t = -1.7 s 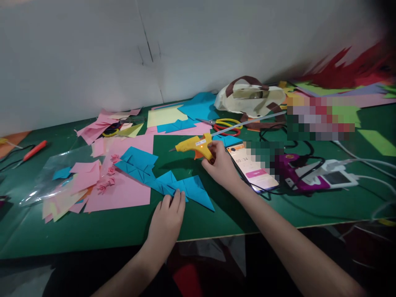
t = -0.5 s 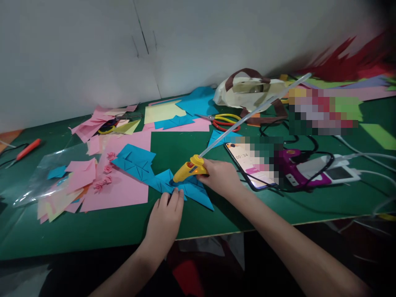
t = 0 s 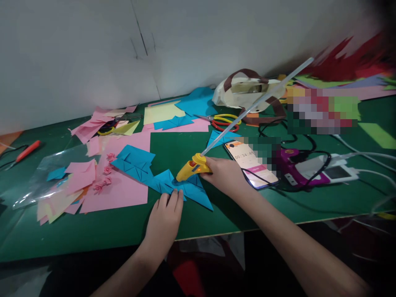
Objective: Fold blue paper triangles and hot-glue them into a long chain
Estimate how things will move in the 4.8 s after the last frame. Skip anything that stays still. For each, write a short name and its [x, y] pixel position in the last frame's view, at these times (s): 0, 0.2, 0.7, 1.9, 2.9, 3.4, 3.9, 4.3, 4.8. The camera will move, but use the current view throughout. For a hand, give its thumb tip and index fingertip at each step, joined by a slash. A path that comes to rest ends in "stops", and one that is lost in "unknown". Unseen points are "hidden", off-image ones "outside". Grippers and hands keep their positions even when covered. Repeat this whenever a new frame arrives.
yellow hot glue gun: [193, 167] [196, 165] [198, 169] [194, 171] [196, 146] [196, 150] stops
chain of blue paper triangles: [146, 175] [146, 175] [146, 175] [146, 175] [146, 175] [146, 176] [147, 177] [149, 181] [152, 182]
folded blue paper triangle: [195, 190] [195, 190] [195, 190] [195, 190] [195, 190] [188, 186] [186, 189] [186, 189] [186, 185]
left hand: [170, 205]/[181, 192] [170, 205]/[181, 192] [170, 205]/[182, 195] [171, 207]/[182, 196] [172, 206]/[183, 195] [171, 203]/[182, 196] [166, 195]/[166, 179] [166, 190]/[164, 186] [166, 187]/[164, 184]
right hand: [203, 171]/[199, 160] [207, 170]/[202, 158] [210, 172]/[206, 164] [205, 173]/[200, 166] [200, 160]/[206, 152] [184, 189]/[189, 185] [183, 191]/[179, 182] [184, 190]/[178, 185] [183, 190]/[178, 191]

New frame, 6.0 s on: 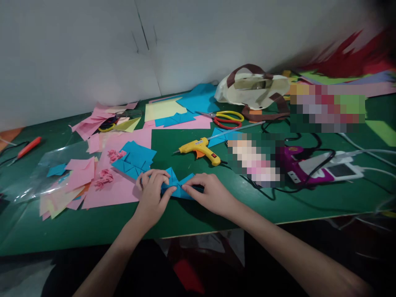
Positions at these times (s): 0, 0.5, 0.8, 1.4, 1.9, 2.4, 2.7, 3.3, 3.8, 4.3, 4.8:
chain of blue paper triangles: [155, 179] [155, 179] [155, 180] [156, 181] [156, 183] [156, 185] [156, 185] [157, 184] [174, 178] [175, 177] [174, 189]
folded blue paper triangle: [187, 183] [188, 184] [189, 183] [191, 180] [190, 175] [190, 176] [189, 176] [189, 163] hidden hidden hidden
left hand: [171, 185]/[168, 188] [172, 186]/[170, 190] [172, 186]/[170, 190] [175, 188]/[173, 191] [176, 190]/[179, 197] [176, 190]/[179, 197] [173, 192]/[177, 201] [180, 194]/[180, 183] [170, 194]/[164, 175] [179, 196]/[170, 198] [176, 199]/[174, 173]
right hand: [184, 187]/[183, 196] [183, 189]/[185, 198] [184, 189]/[188, 199] [185, 194]/[191, 198] [186, 195]/[186, 195] [184, 189]/[185, 194] [185, 191]/[187, 198] [185, 187]/[180, 181] [209, 153]/[212, 158] [208, 161]/[211, 158] [212, 159]/[213, 149]

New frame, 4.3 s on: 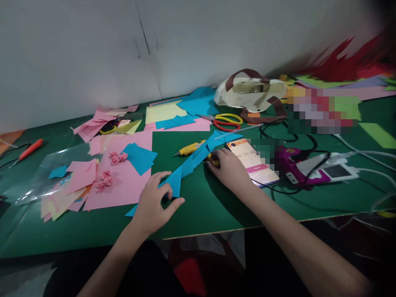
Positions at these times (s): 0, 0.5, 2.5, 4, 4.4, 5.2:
yellow hot glue gun: [196, 148] [198, 146] [197, 159] [194, 160] [193, 162] [197, 160]
chain of blue paper triangles: [176, 178] [175, 190] hidden [158, 204] stops
left hand: [180, 197]/[172, 200] [177, 200]/[175, 175] unknown
right hand: [208, 162]/[211, 160] [212, 161]/[213, 151] [204, 167]/[206, 155] [204, 168]/[204, 158] [203, 169]/[201, 160] [207, 167]/[205, 156]

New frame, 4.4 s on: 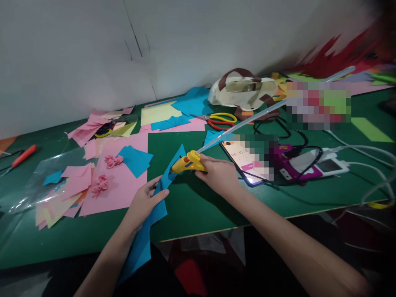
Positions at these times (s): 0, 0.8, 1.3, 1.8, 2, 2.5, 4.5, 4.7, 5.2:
yellow hot glue gun: [189, 163] [192, 161] [191, 163] [201, 147] stops
chain of blue paper triangles: [155, 206] [153, 206] [152, 203] [154, 204] [165, 206] [183, 208] [186, 213] [186, 216] [176, 210]
left hand: [171, 189]/[166, 175] [168, 185]/[166, 181] [163, 181]/[164, 184] [166, 185]/[176, 189] [170, 187]/[181, 184] [177, 187]/[174, 176] [178, 187]/[165, 201] [179, 190]/[161, 201] [171, 178]/[169, 194]
right hand: [200, 169]/[197, 160] [203, 167]/[200, 156] [201, 169]/[199, 157] [201, 157]/[213, 148] [196, 156]/[201, 156] [180, 182]/[174, 173] [175, 186]/[178, 186] [174, 187]/[183, 190] [180, 172]/[188, 176]

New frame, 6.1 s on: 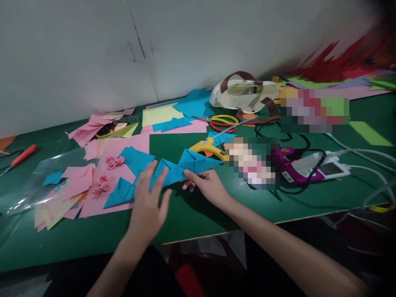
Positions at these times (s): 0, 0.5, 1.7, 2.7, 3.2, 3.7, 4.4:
yellow hot glue gun: [205, 147] [203, 148] [190, 152] stops
chain of blue paper triangles: [162, 176] [152, 182] [151, 188] [145, 197] [126, 207] [143, 174] [141, 174]
folded blue paper triangle: [220, 138] [220, 138] [220, 138] [211, 143] [186, 175] [184, 184] [198, 187]
left hand: [166, 188]/[167, 167] [191, 208]/[177, 181] [190, 207]/[182, 194] [181, 201]/[182, 198] [165, 197]/[180, 190] [167, 200]/[178, 200] [174, 204]/[185, 191]
right hand: [183, 171]/[183, 182] [205, 150]/[207, 142] [210, 154]/[202, 151] [219, 140]/[214, 141] [186, 170]/[184, 173] [181, 182]/[178, 176] [191, 159]/[194, 154]

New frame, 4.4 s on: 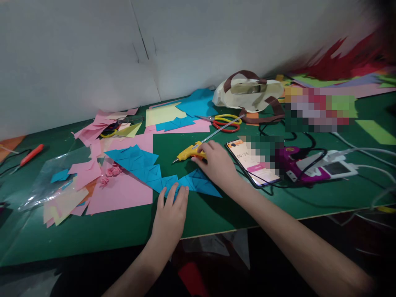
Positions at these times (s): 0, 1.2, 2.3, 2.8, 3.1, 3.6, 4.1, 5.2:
yellow hot glue gun: [192, 152] [200, 162] [199, 167] [202, 166] [205, 165] [209, 167] [209, 171] [204, 170]
folded blue paper triangle: [200, 183] [200, 183] [200, 183] [203, 189] [202, 194] stops
right hand: [195, 158]/[198, 154] [205, 170]/[210, 166] [210, 172]/[207, 162] [213, 170]/[213, 166] [216, 170]/[217, 164] [221, 171]/[217, 162] [221, 173]/[211, 164] [217, 169]/[201, 155]

